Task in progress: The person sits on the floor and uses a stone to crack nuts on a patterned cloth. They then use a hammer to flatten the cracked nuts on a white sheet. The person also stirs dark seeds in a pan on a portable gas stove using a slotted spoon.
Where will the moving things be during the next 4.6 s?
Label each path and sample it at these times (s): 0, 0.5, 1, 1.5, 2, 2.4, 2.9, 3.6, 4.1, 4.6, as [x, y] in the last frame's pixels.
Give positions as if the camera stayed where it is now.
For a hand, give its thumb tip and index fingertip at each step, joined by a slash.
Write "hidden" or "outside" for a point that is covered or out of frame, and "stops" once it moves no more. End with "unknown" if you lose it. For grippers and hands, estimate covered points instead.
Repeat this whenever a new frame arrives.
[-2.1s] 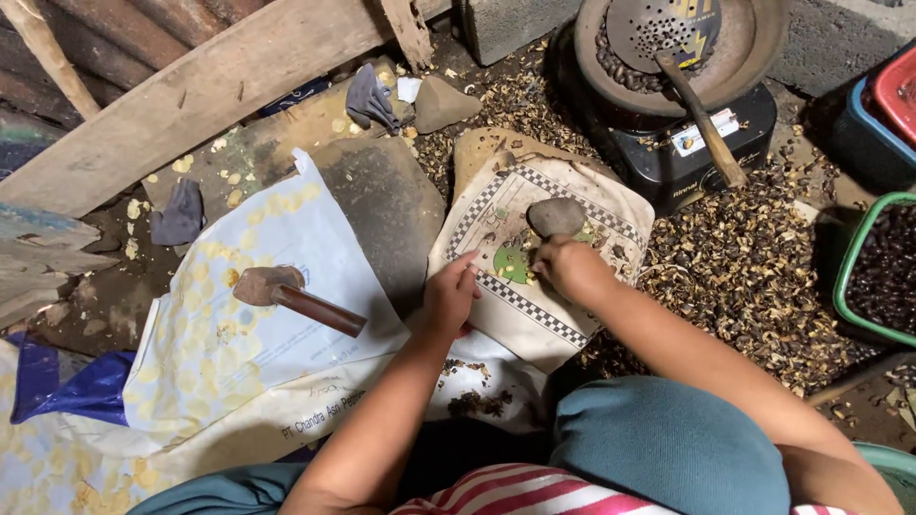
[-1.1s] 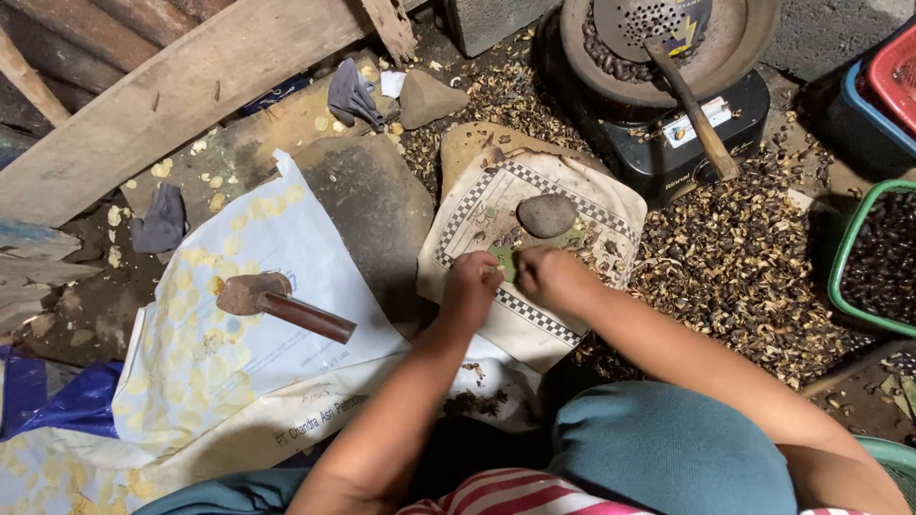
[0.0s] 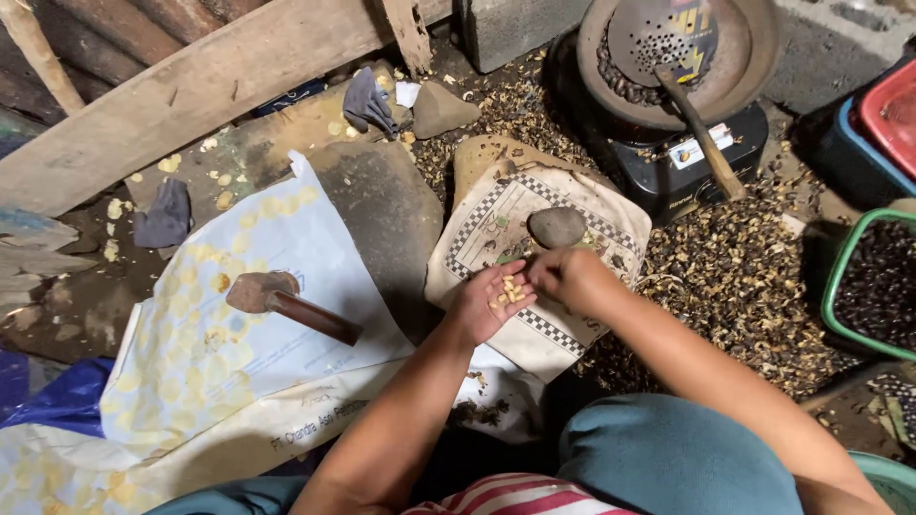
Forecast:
metal hammer with brown handle: [286, 303] [286, 303] [291, 304] [245, 244] [222, 221] [337, 263] [373, 273] [359, 259] [336, 212] [324, 209]
handful of pale shelled nuts: [510, 290] [493, 278] [89, 280] [114, 285] [132, 289] hidden hidden hidden hidden hidden
left hand: [498, 262]/[520, 259] [497, 255]/[509, 247] [42, 254]/[80, 245] [224, 234]/[223, 230] [124, 279]/[124, 275] [276, 241]/[279, 238] [261, 247]/[252, 239] [276, 239]/[270, 243] [272, 238]/[248, 216] [271, 243]/[272, 242]
right hand: [539, 281]/[533, 280] [547, 243]/[545, 231] [283, 325]/[297, 296] [219, 263]/[247, 247] [203, 236]/[230, 218] [313, 278]/[344, 275] [350, 289]/[380, 286] [334, 277]/[366, 259] [318, 229]/[348, 218] [306, 225]/[335, 201]

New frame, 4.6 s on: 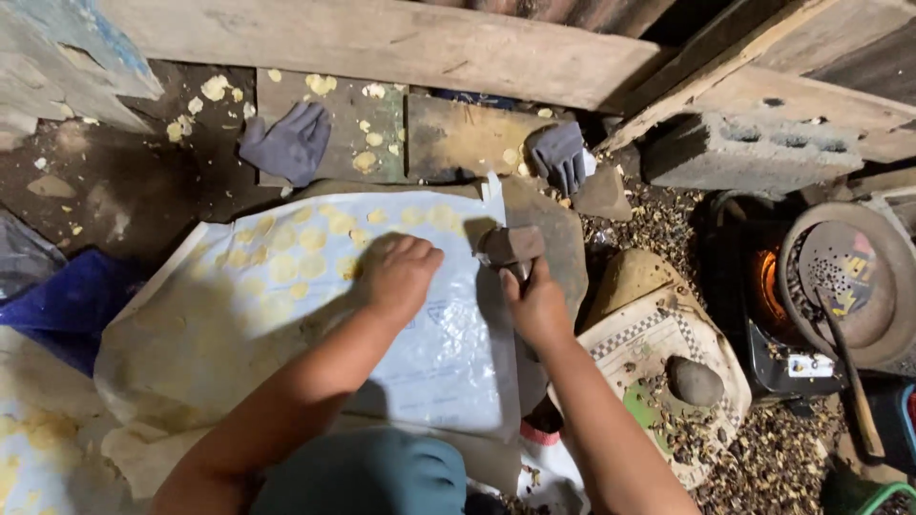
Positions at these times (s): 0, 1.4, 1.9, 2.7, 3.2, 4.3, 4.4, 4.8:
metal hammer with brown handle: [517, 262] [546, 238] [498, 258] [558, 246] [484, 226] [454, 223] [453, 220] [491, 223]
left hand: [437, 262]/[439, 261] [466, 247]/[471, 226] [426, 270]/[429, 255] [444, 247]/[436, 244] [398, 260]/[401, 262] [389, 264]/[392, 259] [391, 266]/[390, 260] [423, 270]/[414, 262]
right hand: [508, 277]/[536, 263] [516, 255]/[530, 268] [479, 275]/[508, 274] [522, 261]/[519, 258] [460, 246]/[491, 244] [435, 243]/[459, 246] [431, 242]/[461, 241] [461, 250]/[480, 269]

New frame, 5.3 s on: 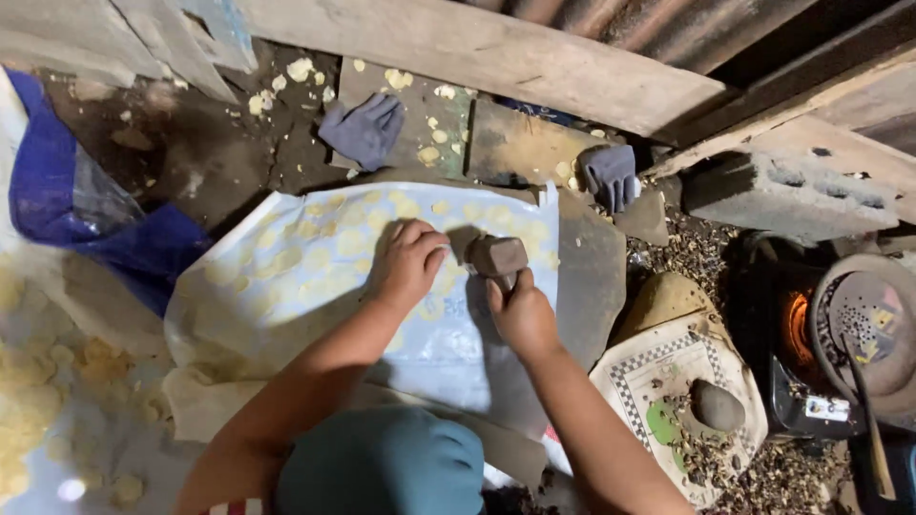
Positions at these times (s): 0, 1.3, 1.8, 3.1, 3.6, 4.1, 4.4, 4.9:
metal hammer with brown handle: [502, 272] [523, 364] [499, 263] [484, 333] [484, 333] [484, 333] [484, 333] [483, 306]
slotted spoon with wooden handle: [850, 352] [850, 352] [850, 352] [850, 352] [874, 380] [895, 416] [908, 416] outside
left hand: [444, 253]/[445, 245] [376, 228]/[380, 222] [392, 236]/[390, 227] [367, 271]/[360, 236] [490, 207]/[475, 171] [506, 293]/[499, 254] [489, 259]/[494, 206] [387, 300]/[355, 249]
right hand: [492, 287]/[518, 288] [512, 382]/[535, 395] [477, 284]/[505, 289] [733, 367]/[725, 360] [858, 464]/[843, 453] [858, 470]/[850, 459] [823, 440]/[814, 426] [493, 355]/[503, 336]

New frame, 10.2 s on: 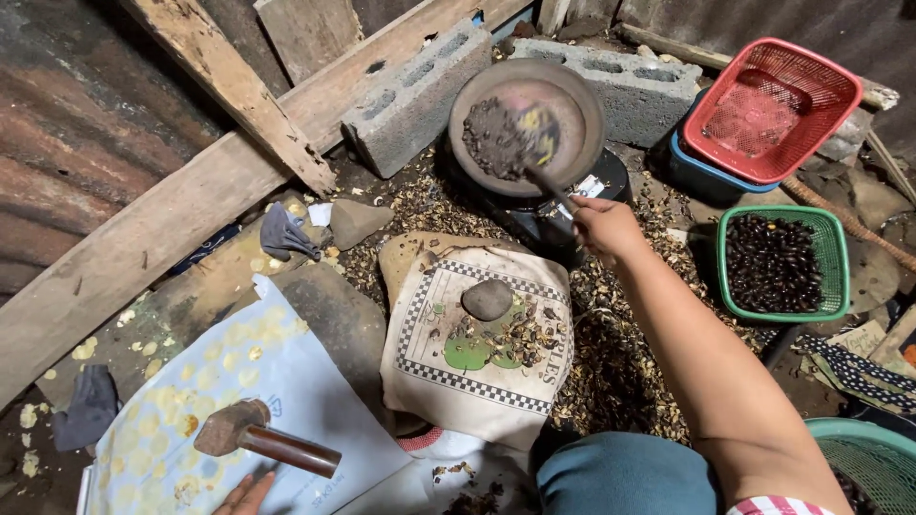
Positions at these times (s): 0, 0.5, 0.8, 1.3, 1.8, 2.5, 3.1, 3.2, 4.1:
round gray stone: [487, 299] [487, 299] [487, 299] [487, 299] [507, 310] [727, 300] [495, 353] stops
apple-print cloth with checkered border: [477, 342] [477, 342] [477, 342] [477, 342] [481, 345] [581, 341] [503, 332] [501, 334] [480, 338]
slotted spoon with wooden handle: [535, 169] [541, 139] [565, 134] [544, 146] stops
bunch of cracked nut shells: [522, 336] [522, 336] [522, 336] [522, 336] [522, 336] [601, 328] hidden hidden hidden
right hand: [580, 211]/[579, 201] [593, 228]/[586, 196] [599, 213]/[595, 182] [572, 209]/[581, 188] [504, 324]/[493, 298] [708, 307]/[724, 263] [505, 388]/[484, 362] [497, 381]/[487, 341] [800, 321]/[821, 327]

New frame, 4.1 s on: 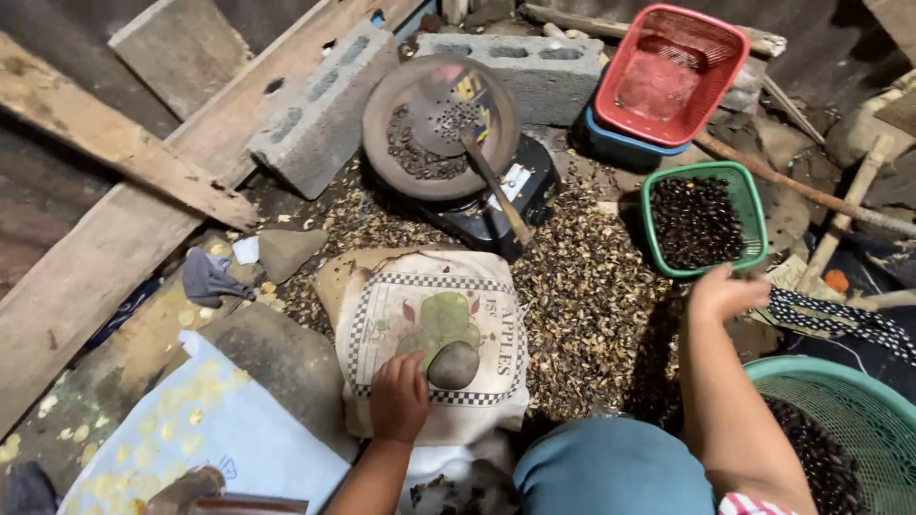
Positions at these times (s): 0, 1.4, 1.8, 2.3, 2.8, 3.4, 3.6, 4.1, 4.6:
slotted spoon with wooden handle: [469, 142] [498, 95] [469, 125] [470, 132] [464, 151] [503, 110] [468, 158] [472, 129] [455, 170]
right hand: [732, 269]/[751, 271] [543, 198]/[545, 164] [527, 219]/[529, 183] [527, 213]/[523, 189] [534, 213]/[519, 204] [553, 204]/[548, 170] [515, 209]/[505, 201] [537, 214]/[529, 180] [506, 211]/[493, 204]

